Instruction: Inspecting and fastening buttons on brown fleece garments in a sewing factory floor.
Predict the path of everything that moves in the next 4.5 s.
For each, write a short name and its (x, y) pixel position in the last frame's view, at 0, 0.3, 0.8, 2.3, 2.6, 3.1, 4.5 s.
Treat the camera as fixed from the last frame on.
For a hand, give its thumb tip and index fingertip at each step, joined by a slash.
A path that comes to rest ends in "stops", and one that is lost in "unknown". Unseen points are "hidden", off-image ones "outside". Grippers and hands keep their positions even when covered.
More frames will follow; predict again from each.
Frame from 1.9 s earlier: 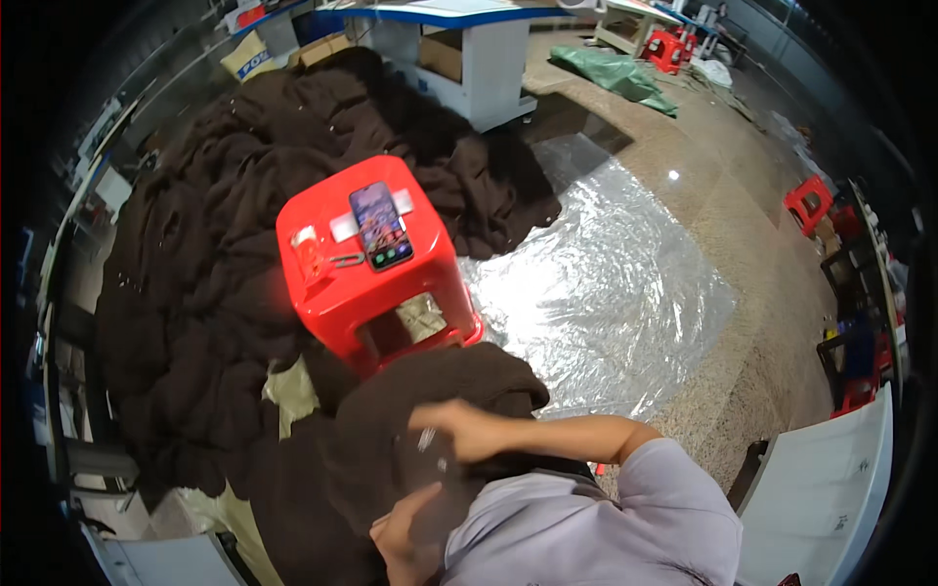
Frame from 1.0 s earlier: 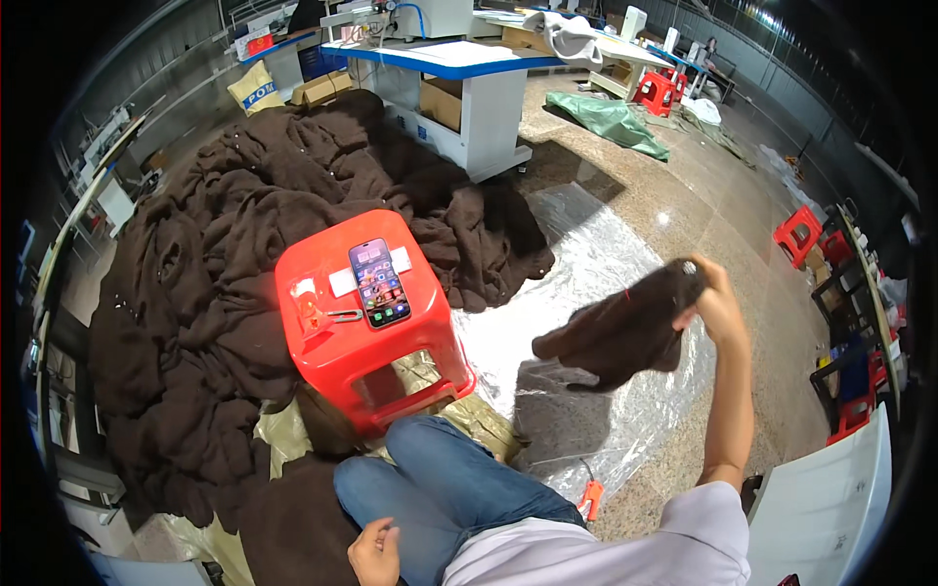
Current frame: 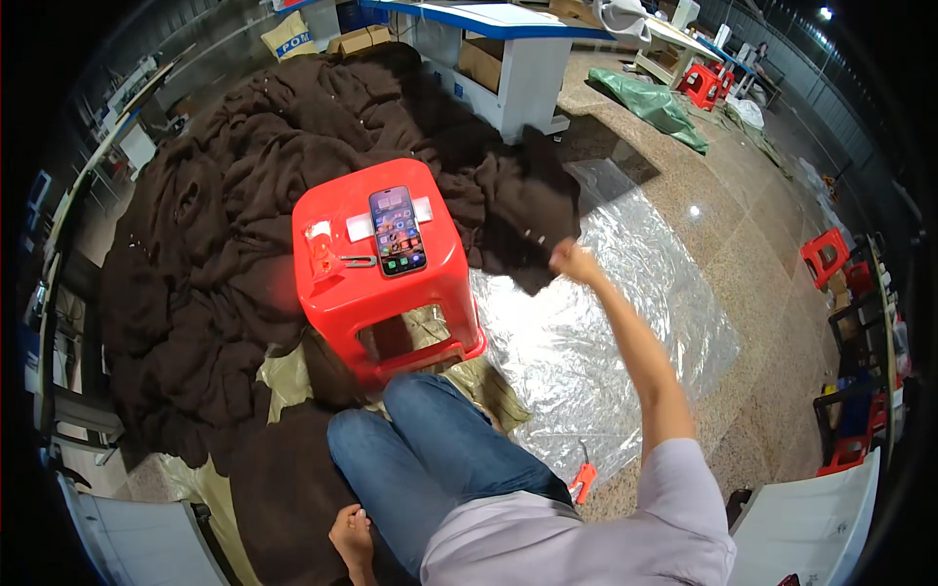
brown fleece garment: (286, 498) (286, 498) (286, 498) (383, 496) (399, 467) (412, 464) (398, 473)
left hand: (368, 503)/(366, 499) (359, 532)/(343, 527) (348, 560)/(317, 574) (384, 548)/(379, 534) (350, 526)/(352, 528) (331, 537)/(330, 535) (329, 506)/(321, 500)
right hand: (567, 262)/(570, 252) (516, 441)/(508, 432) (521, 381)/(517, 376) (484, 345)/(473, 335) (476, 368)/(481, 359) (509, 400)/(508, 392) (543, 362)/(554, 360)

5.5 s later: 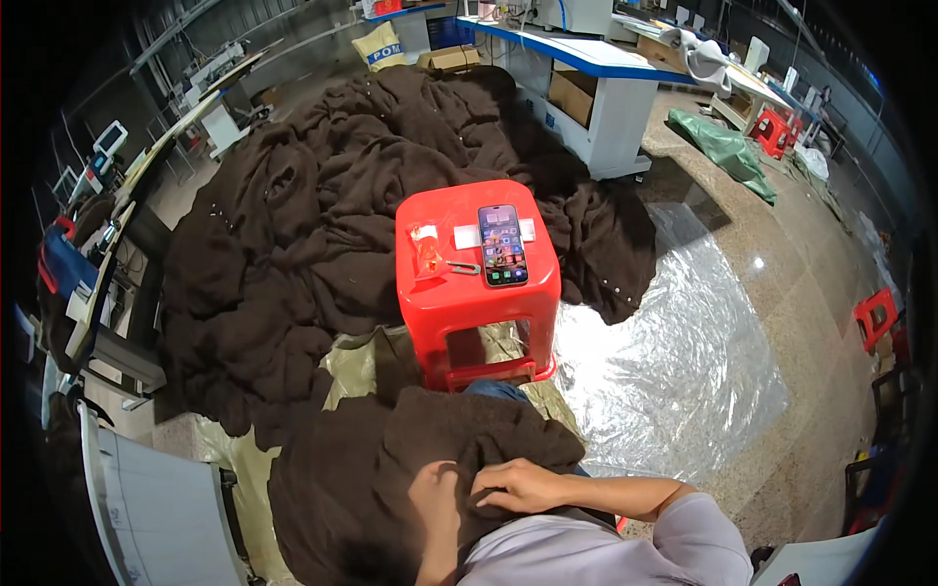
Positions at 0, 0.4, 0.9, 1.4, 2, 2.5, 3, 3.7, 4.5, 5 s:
brown fleece garment: (469, 447) (467, 460) (463, 450) (466, 443) (470, 448) (469, 444) (474, 449) (489, 430) (473, 439) (467, 452)
left hand: (450, 473)/(446, 464) (449, 459)/(451, 466) (459, 477)/(453, 467) (467, 486)/(465, 476) (451, 478)/(449, 473) (456, 484)/(454, 480) (440, 486)/(437, 478) (492, 453)/(490, 446) (461, 425)/(469, 424) (476, 455)/(474, 446)
right hand: (486, 500)/(477, 492) (494, 522)/(480, 513) (475, 478)/(475, 476) (479, 490)/(480, 476) (476, 490)/(480, 479) (474, 493)/(485, 483) (498, 451)/(504, 441) (525, 444)/(529, 439) (493, 402)/(501, 408) (471, 437)/(484, 443)

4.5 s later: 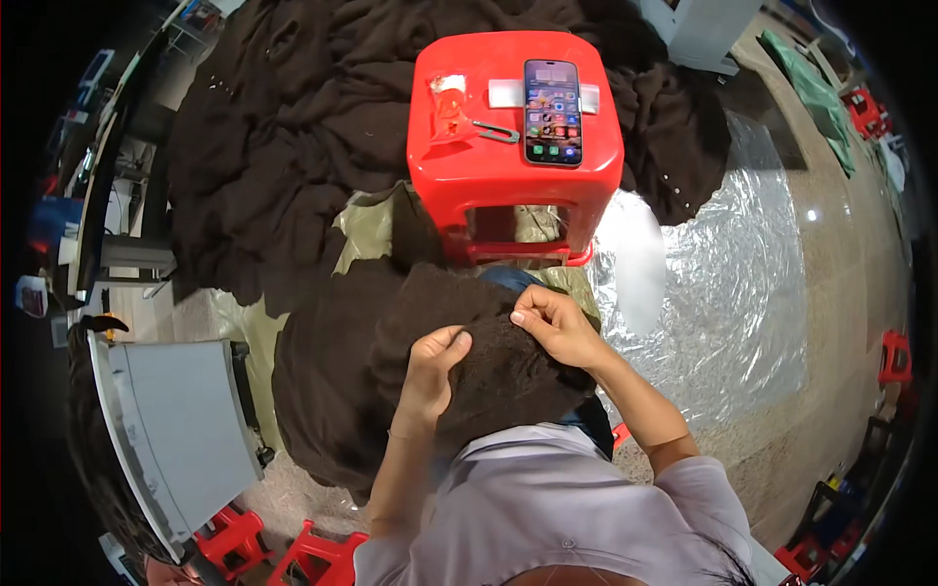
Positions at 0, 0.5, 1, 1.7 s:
brown fleece garment: (481, 356) (471, 371) (466, 376) (462, 379)
left hand: (470, 336)/(480, 334) (480, 377)/(481, 362) (475, 388)/(476, 374) (466, 383)/(464, 367)
right hand: (512, 315)/(521, 322) (478, 355)/(492, 362) (469, 362)/(484, 365) (478, 382)/(486, 380)

